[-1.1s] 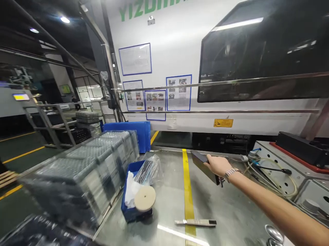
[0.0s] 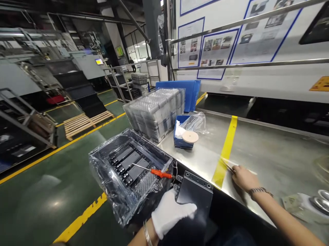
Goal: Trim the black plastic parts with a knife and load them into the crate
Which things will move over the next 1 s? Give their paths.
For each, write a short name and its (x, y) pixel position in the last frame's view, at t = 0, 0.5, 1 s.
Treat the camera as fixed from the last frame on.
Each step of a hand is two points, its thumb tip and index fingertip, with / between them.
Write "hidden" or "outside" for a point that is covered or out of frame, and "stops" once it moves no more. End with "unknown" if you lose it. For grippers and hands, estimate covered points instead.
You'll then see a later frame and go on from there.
black plastic part: (191, 208) (188, 207) (183, 206)
slim utility knife: (230, 168) (239, 194) (223, 214)
right hand: (228, 172)/(231, 173) (241, 198)/(234, 196) (238, 228)/(230, 218)

